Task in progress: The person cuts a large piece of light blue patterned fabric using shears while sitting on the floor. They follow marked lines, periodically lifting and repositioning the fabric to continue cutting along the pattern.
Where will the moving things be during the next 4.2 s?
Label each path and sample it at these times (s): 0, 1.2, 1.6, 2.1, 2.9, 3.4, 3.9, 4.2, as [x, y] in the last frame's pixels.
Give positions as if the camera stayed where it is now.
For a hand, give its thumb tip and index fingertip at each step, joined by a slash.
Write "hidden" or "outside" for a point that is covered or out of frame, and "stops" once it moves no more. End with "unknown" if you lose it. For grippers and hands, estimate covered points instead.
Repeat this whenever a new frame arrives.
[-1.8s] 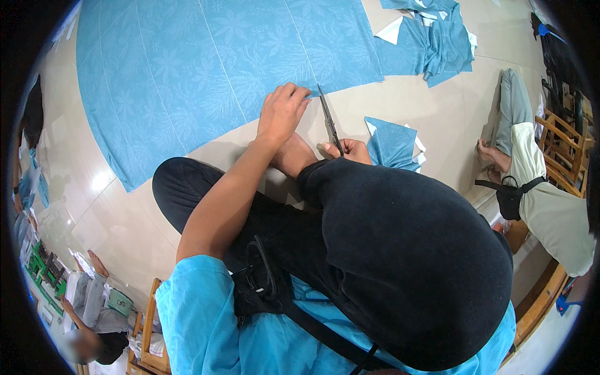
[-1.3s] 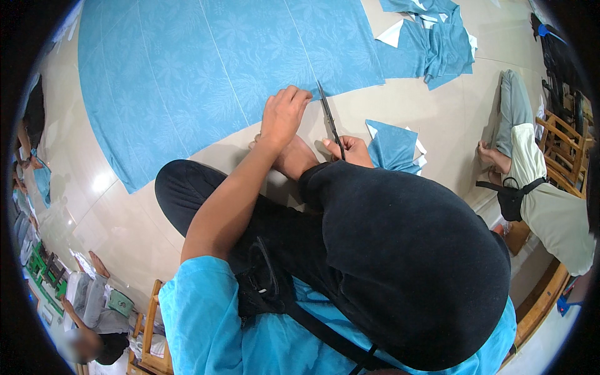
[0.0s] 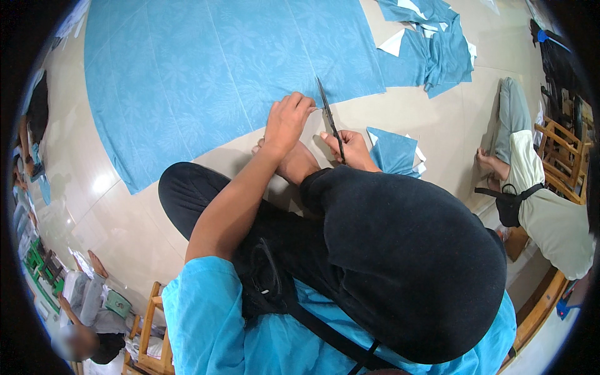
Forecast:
black fabric shears: [329, 114] [325, 102] [324, 98] [323, 96] [319, 85] [316, 77] [315, 75] [313, 68]
right hand: [322, 134]/[332, 147] [318, 122]/[328, 134] [317, 117]/[328, 131] [315, 114]/[326, 128] [312, 101]/[323, 118] [309, 91]/[320, 108] [308, 89]/[320, 106] [305, 81]/[317, 97]

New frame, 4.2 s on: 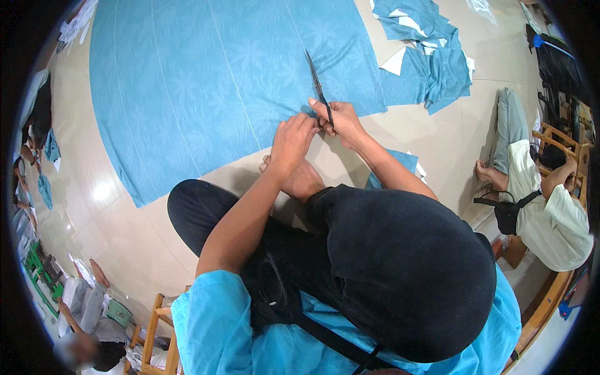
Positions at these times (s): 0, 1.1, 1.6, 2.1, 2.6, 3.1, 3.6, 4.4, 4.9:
black fabric shears: [318, 87] [314, 78] [312, 69] [308, 58] [307, 52] [305, 50] [302, 40] [299, 30] [297, 24]
large light blue patterned fabric: [224, 70] [224, 62] [223, 61] [221, 57] stops
right hand: [310, 101]/[322, 116] [304, 90]/[319, 105] [302, 82]/[317, 96] [298, 70]/[311, 86] [296, 63]/[309, 79] [295, 62]/[309, 75] [291, 51]/[305, 64] [287, 39]/[300, 53] [285, 32]/[298, 47]

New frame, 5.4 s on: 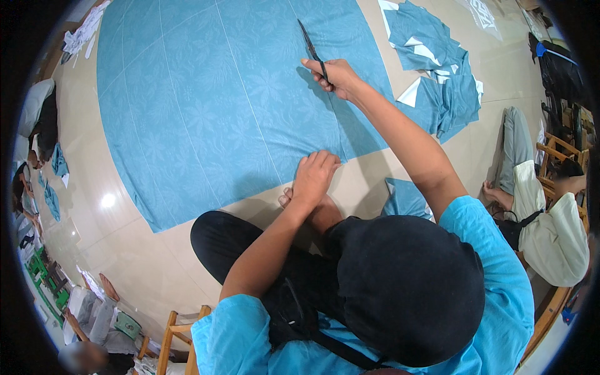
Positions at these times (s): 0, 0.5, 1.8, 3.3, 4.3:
black fabric shears: [313, 52] [310, 44] [302, 26] [296, 12] [294, 9]
right hand: [300, 61]/[314, 73] [297, 51]/[310, 64] [289, 32]/[302, 45] [282, 18]/[297, 29] [279, 16]/[295, 24]

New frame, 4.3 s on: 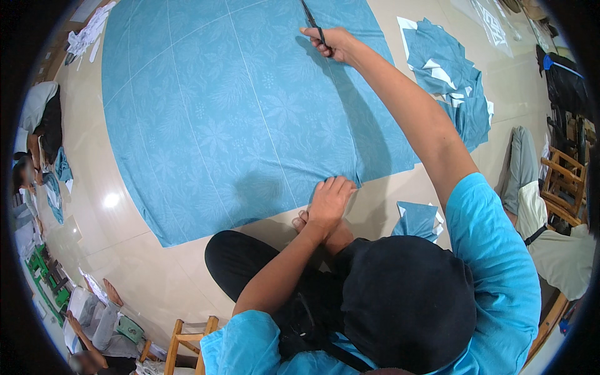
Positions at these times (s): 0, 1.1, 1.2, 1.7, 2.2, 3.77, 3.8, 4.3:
black fabric shears: [312, 22] [310, 13] [309, 13] [309, 12] [308, 8] [355, 111] [356, 119] [408, 128]
large light blue patterned fabric: [246, 94] [245, 91] [244, 91] [244, 90] hidden [237, 82] [242, 88] [259, 107]
right hand: [297, 29]/[312, 39] [294, 19]/[309, 28] [293, 18]/[308, 27] [291, 19]/[307, 27] [291, 14]/[306, 22] [357, 131]/[367, 127] [359, 143]/[369, 139] [397, 144]/[407, 142]

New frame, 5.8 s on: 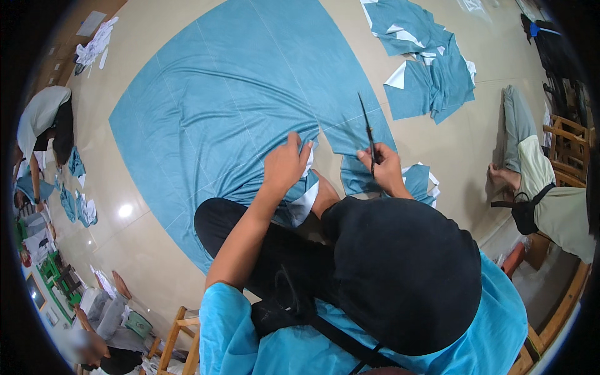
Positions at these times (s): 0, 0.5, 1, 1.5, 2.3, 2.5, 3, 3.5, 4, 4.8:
black fabric shears: [369, 132] [338, 162] [329, 145] [334, 153] [328, 145] stops
left hand: [309, 149]/[298, 145] [313, 149]/[307, 146] [317, 156]/[311, 153] [317, 153]/[311, 147] [321, 156]/[314, 152] stops
right hand: [359, 154]/[368, 159] [337, 178]/[345, 188] [326, 161]/[335, 174] [331, 168]/[339, 179] [322, 159]/[332, 172] stops

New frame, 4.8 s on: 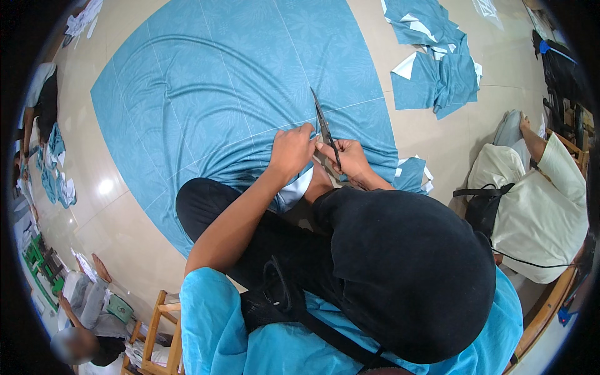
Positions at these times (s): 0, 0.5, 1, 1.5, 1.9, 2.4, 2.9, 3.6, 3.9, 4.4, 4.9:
black fabric shears: [324, 127] [321, 117] [321, 116] [319, 106] [317, 105] [314, 98] [314, 96] [310, 86] [311, 87] [307, 76] [307, 76]
right hand: [318, 143]/[326, 157] [315, 131]/[324, 145] [314, 130]/[325, 145] [312, 121]/[321, 135] [310, 121]/[321, 135] [306, 112]/[319, 126] [305, 111]/[318, 124] [300, 100]/[316, 114] [301, 101]/[315, 113] [297, 90]/[313, 103] [296, 90]/[311, 103]

